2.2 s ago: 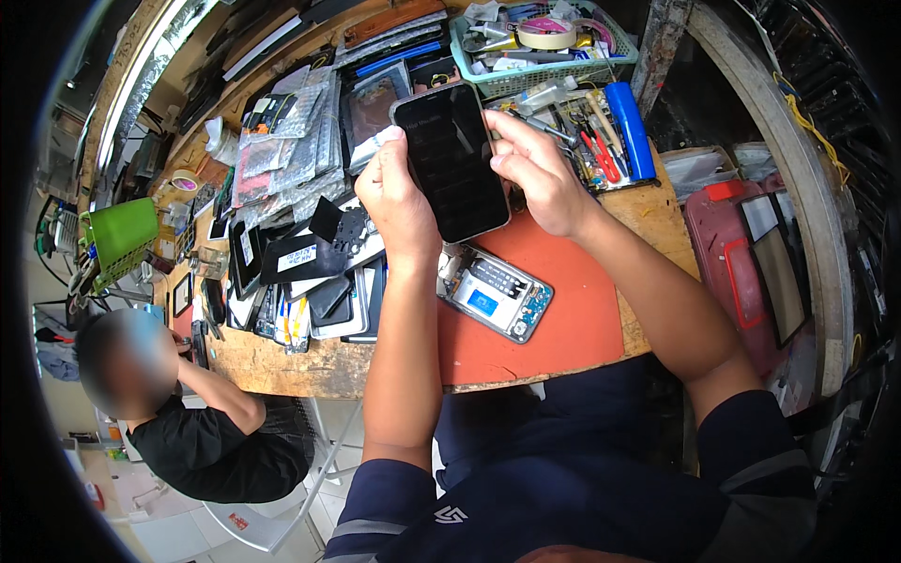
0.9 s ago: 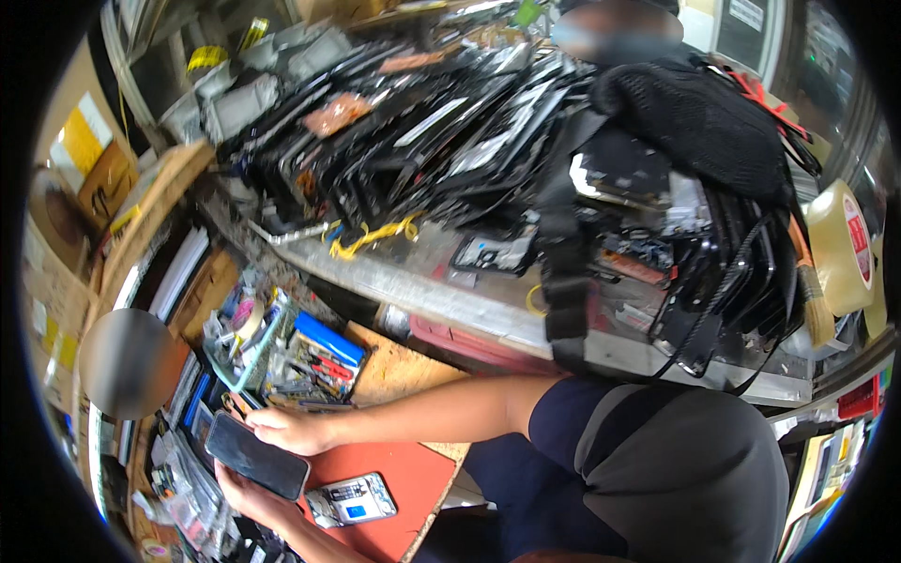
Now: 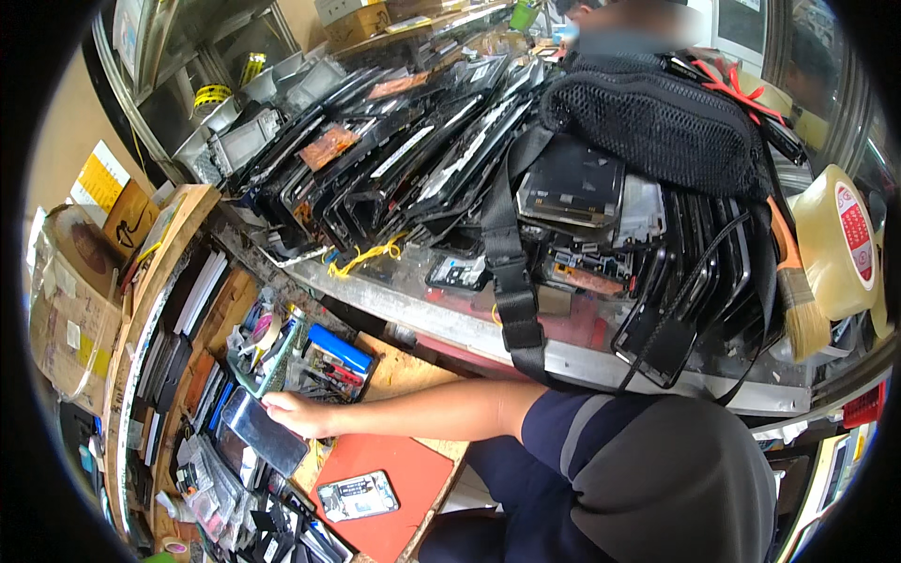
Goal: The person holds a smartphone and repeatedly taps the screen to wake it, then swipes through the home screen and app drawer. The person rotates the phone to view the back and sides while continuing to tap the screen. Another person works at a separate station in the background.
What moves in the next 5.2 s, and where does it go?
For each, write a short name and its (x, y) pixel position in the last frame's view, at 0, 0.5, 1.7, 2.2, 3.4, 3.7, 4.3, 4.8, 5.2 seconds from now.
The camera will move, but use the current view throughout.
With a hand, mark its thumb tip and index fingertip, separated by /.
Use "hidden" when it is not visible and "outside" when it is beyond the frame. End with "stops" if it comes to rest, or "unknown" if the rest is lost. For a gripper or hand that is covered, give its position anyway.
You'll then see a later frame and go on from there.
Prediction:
black smartphone in a pinkish case: (265, 432) (272, 440) (271, 435) (273, 433) (289, 457) (287, 457) (287, 460) (272, 468) (273, 468)
left hand: (282, 381)/(277, 366) (286, 377)/(283, 365) (286, 378)/(287, 376) (263, 391)/(268, 392) (259, 470)/(271, 449) (261, 468)/(275, 450) (257, 472)/(269, 455) (243, 483)/(255, 468) (243, 482)/(264, 479)
right hand: (260, 410)/(265, 418) (272, 415)/(276, 419) (269, 415)/(268, 419) (272, 421)/(273, 425) (292, 436)/(285, 430) (289, 439)/(281, 432) (302, 443)/(292, 439) (329, 475)/(294, 453) (330, 476)/(297, 455)

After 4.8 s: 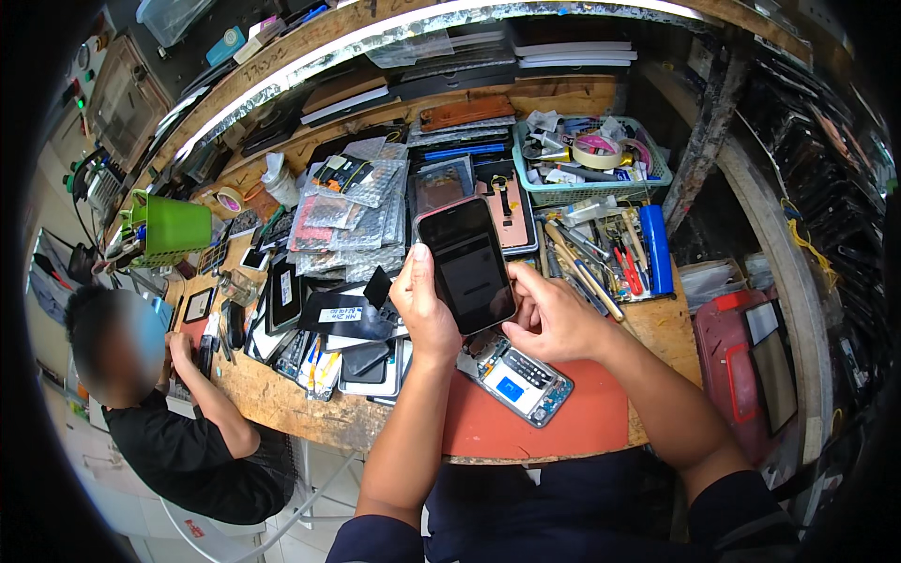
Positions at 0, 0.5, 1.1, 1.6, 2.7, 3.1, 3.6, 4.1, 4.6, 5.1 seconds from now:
black smartphone in a pinkish case: (466, 266) (466, 267) (478, 261) (517, 267) (500, 260) (492, 258) (495, 259) (495, 258) (493, 258) (505, 264)
left hand: (415, 248)/(448, 248) (417, 247)/(445, 268) (430, 230)/(463, 239) (478, 237)/(506, 244) (451, 232)/(484, 230) (442, 230)/(476, 226) (446, 233)/(477, 229) (443, 231)/(476, 227) (444, 229)/(476, 228) (461, 236)/(491, 235)
right hand: (508, 330)/(503, 277) (507, 332)/(503, 281) (519, 284)/(521, 281) (538, 269)/(541, 236) (544, 267)/(520, 244) (531, 304)/(522, 233) (510, 302)/(514, 239) (506, 316)/(519, 229) (525, 299)/(519, 248) (530, 275)/(535, 278)

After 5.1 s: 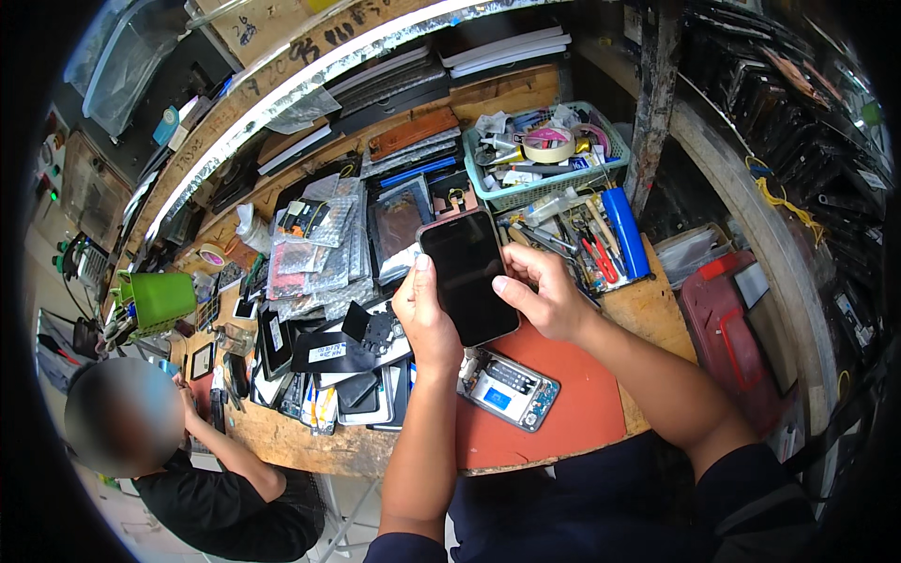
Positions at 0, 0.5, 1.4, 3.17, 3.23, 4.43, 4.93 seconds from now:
left hand: (420, 258)/(451, 251) (422, 259)/(452, 251) (419, 259)/(450, 255) (399, 260)/(432, 255) (402, 261)/(435, 255) (425, 257)/(456, 253) (404, 256)/(434, 250)
right hand: (495, 284)/(503, 285) (496, 290)/(506, 284) (499, 297)/(497, 280) (494, 288)/(495, 287) (495, 288)/(493, 286) (507, 256)/(494, 247) (499, 268)/(486, 259)

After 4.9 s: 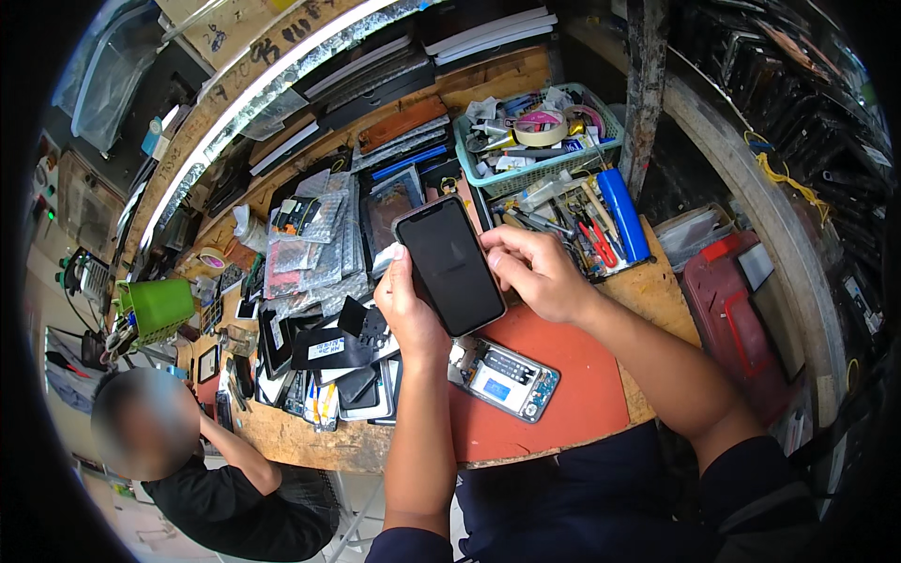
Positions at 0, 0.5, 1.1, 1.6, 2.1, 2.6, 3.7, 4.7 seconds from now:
black smartphone in a pinkish case: (450, 266) (469, 254) (469, 250) (473, 239) (439, 260) (439, 257) (449, 263) (454, 259)
left hand: (393, 251)/(424, 243) (427, 249)/(446, 240) (425, 245)/(433, 235) (434, 242)/(458, 247) (382, 237)/(424, 237) (384, 244)/(420, 249) (401, 257)/(436, 251) (407, 251)/(443, 249)
right hand: (491, 258)/(478, 249) (472, 313)/(478, 235) (473, 304)/(488, 233) (476, 295)/(493, 222) (488, 267)/(480, 199) (495, 271)/(470, 233) (492, 274)/(484, 253) (490, 289)/(481, 251)

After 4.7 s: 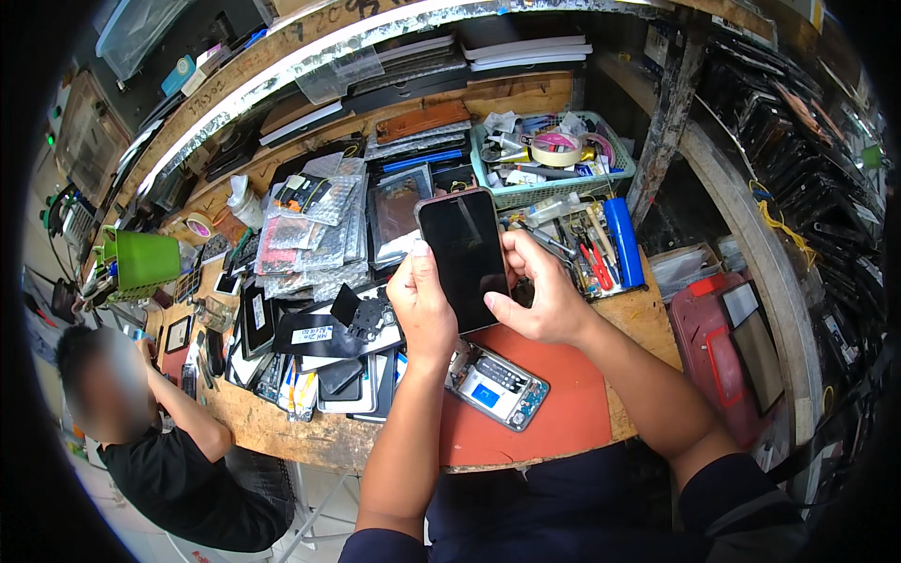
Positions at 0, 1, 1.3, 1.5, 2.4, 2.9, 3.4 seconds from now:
left hand: (420, 245)/(453, 249) (424, 248)/(455, 252) (423, 250)/(454, 256) (421, 247)/(453, 255) (420, 247)/(454, 251) (421, 249)/(441, 276) (437, 245)/(448, 272)

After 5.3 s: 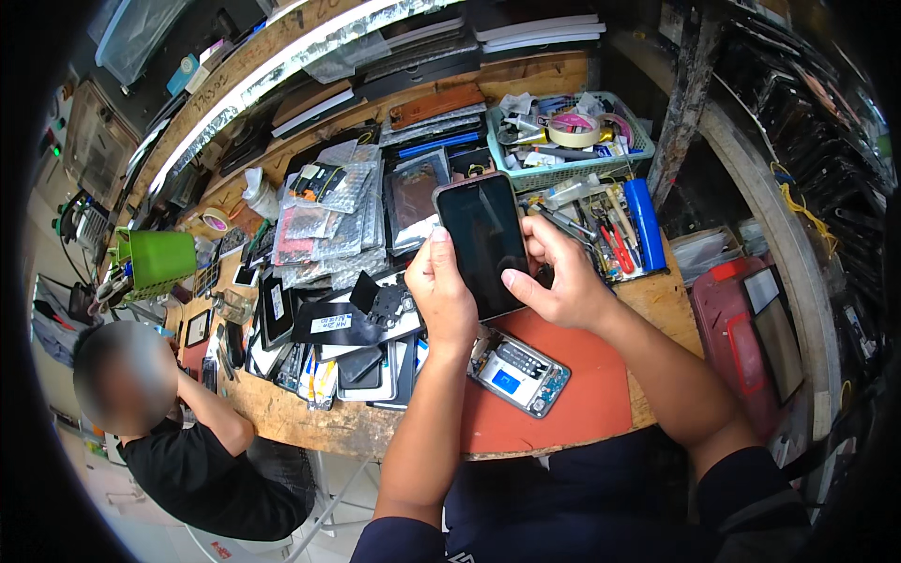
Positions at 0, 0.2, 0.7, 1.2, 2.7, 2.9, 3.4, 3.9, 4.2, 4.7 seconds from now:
left hand: (436, 229)/(470, 240) (433, 227)/(468, 238) (437, 223)/(472, 234) (431, 223)/(465, 235) (425, 230)/(460, 225) (434, 231)/(467, 225) (431, 230)/(469, 225) (431, 231)/(467, 222) (426, 229)/(463, 223) (426, 230)/(461, 228)
right hand: (509, 277)/(507, 240) (505, 279)/(506, 235) (506, 276)/(505, 234) (510, 280)/(502, 228) (502, 288)/(501, 214) (495, 290)/(504, 212) (495, 286)/(505, 217) (496, 289)/(502, 214) (504, 288)/(504, 217) (503, 286)/(501, 219)

